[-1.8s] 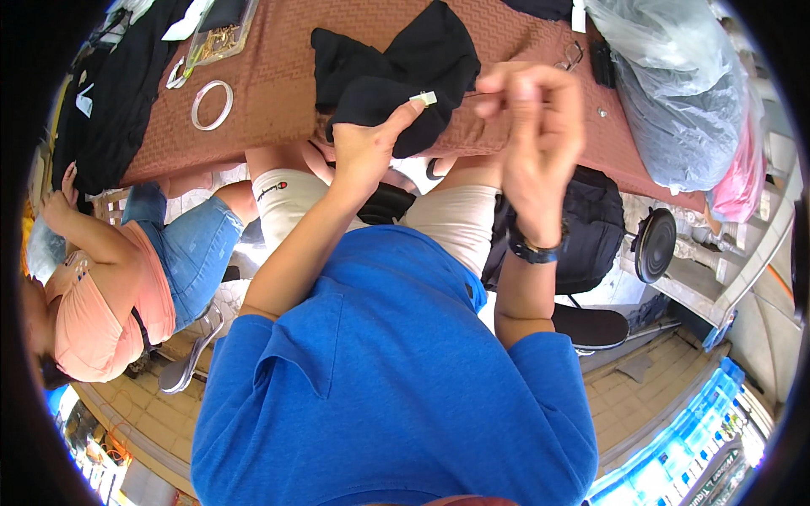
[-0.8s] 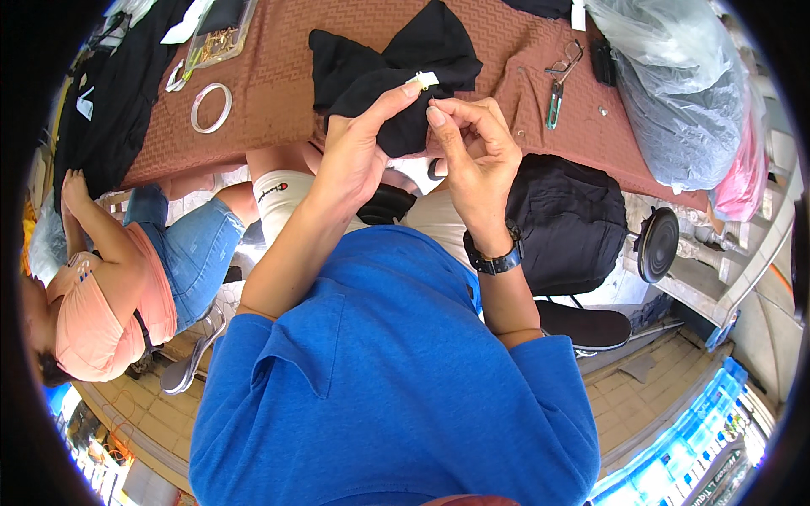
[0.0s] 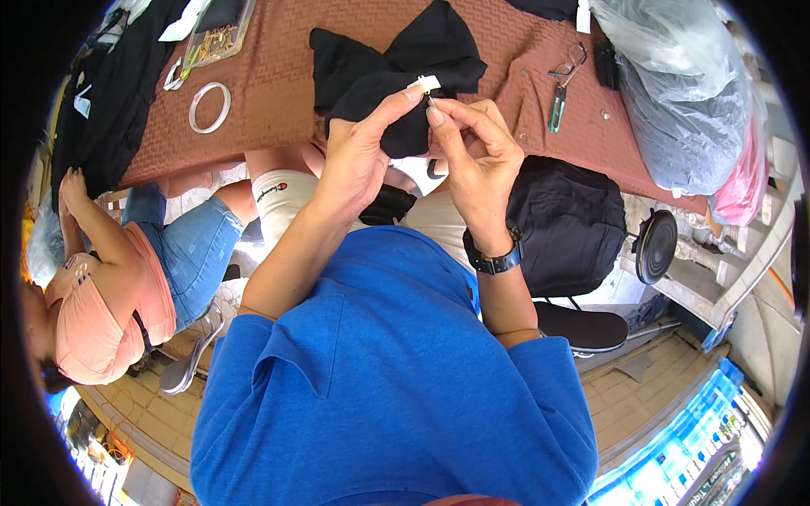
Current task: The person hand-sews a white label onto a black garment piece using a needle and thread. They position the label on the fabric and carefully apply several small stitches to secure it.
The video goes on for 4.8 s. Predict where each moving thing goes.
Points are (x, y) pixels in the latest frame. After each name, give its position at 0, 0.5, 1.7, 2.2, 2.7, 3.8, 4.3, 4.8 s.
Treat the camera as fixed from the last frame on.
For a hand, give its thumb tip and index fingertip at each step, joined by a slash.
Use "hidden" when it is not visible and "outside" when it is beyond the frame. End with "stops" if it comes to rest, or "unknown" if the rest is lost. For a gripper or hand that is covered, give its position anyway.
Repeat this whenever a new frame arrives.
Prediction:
small white label: (427, 83) (429, 88) (393, 81) (426, 84) (427, 84) (421, 91) (387, 71) (423, 72)
left hand: (408, 96)/(416, 85) (411, 97)/(417, 91) (393, 87)/(381, 80) (408, 95)/(415, 87) (410, 92)/(418, 87) (414, 97)/(408, 92) (388, 78)/(378, 72) (410, 81)/(413, 71)
right hand: (432, 118)/(434, 102) (430, 116)/(433, 104) (701, 307)/(733, 294) (426, 121)/(429, 109) (428, 117)/(432, 103) (428, 100)/(430, 82) (745, 268)/(748, 274) (441, 104)/(437, 90)

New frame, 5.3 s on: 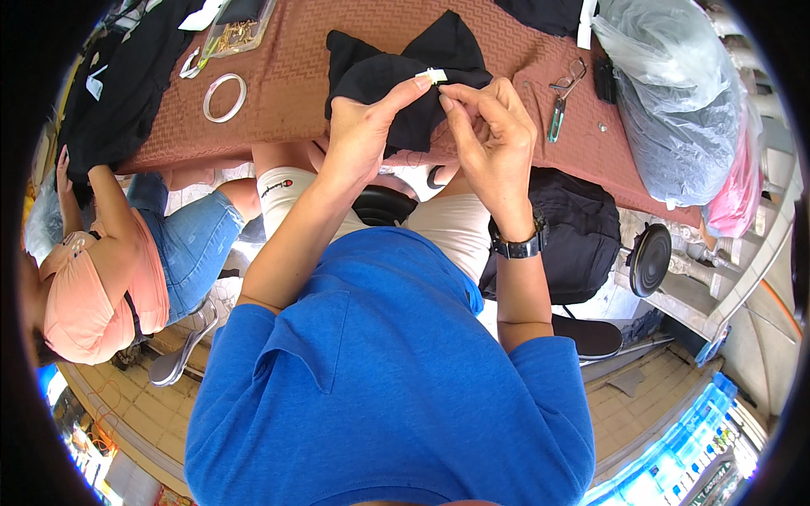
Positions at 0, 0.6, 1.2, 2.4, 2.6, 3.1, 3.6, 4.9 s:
black garment piece: (406, 75) (406, 75) (407, 72) (400, 90) (399, 84) (400, 79) (400, 75) (414, 81)
left hand: (423, 83)/(423, 73) (425, 85)/(424, 82) (417, 79)/(415, 69) (343, 91)/(385, 89) (366, 91)/(389, 88) (379, 94)/(395, 92) (422, 114)/(413, 100) (421, 96)/(433, 87)
right hand: (451, 105)/(449, 89) (451, 107)/(447, 93) (435, 63)/(455, 28) (425, 172)/(405, 174) (446, 154)/(439, 144) (427, 104)/(435, 98) (407, 159)/(428, 154) (264, 343)/(257, 331)

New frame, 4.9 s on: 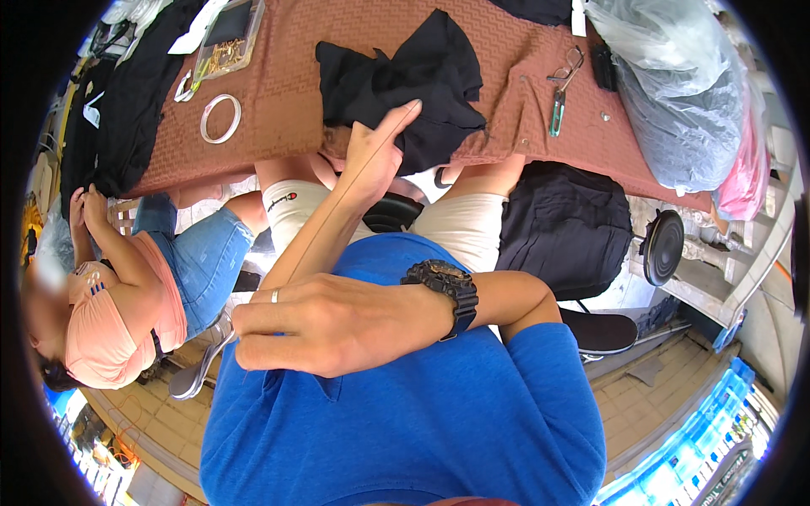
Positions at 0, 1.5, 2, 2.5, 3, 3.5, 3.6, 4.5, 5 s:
left hand: (414, 104)/(427, 93) (406, 87)/(426, 92) (407, 85)/(430, 88) (407, 87)/(428, 89) (408, 87)/(429, 88) (406, 86)/(425, 91) stops
right hand: (275, 365)/(267, 355) (420, 118)/(426, 103) (422, 115)/(426, 100) (422, 114)/(425, 97) (421, 114)/(424, 96) stops

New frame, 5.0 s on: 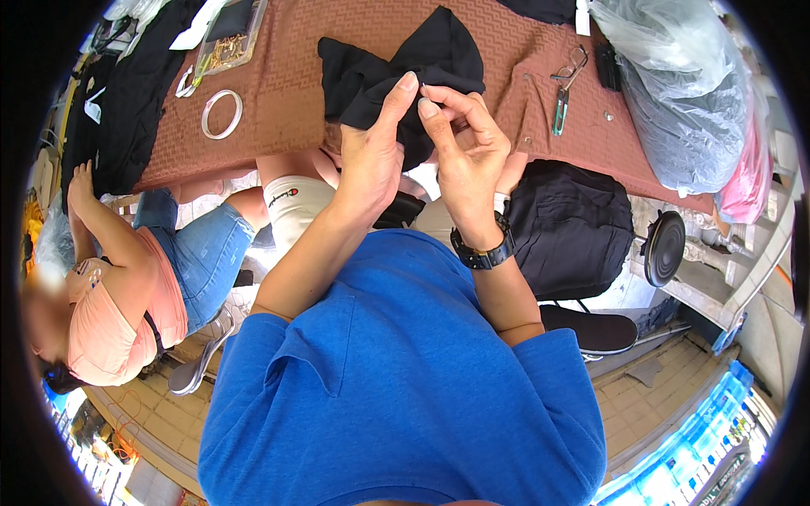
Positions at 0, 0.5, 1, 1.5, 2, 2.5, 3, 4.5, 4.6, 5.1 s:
sewing needle with thread: (425, 91) (426, 91) (426, 90) (421, 86) (419, 85) (417, 83) (416, 83) (441, 90) (433, 89) (429, 90)
left hand: (404, 84)/(416, 81) (409, 83)/(420, 83) (406, 87)/(418, 83) (405, 83)/(412, 80) (401, 82)/(411, 79) (400, 82)/(407, 79) (403, 85)/(412, 80) (438, 103)/(439, 96) (435, 101)/(435, 99) (428, 99)/(431, 94)
right hand: (420, 108)/(424, 90) (422, 107)/(426, 90) (422, 104)/(423, 89) (420, 102)/(421, 87) (416, 102)/(419, 85) (415, 99)/(416, 84) (417, 97)/(419, 88) (452, 75)/(453, 72) (447, 77)/(449, 75) (444, 81)/(444, 77)

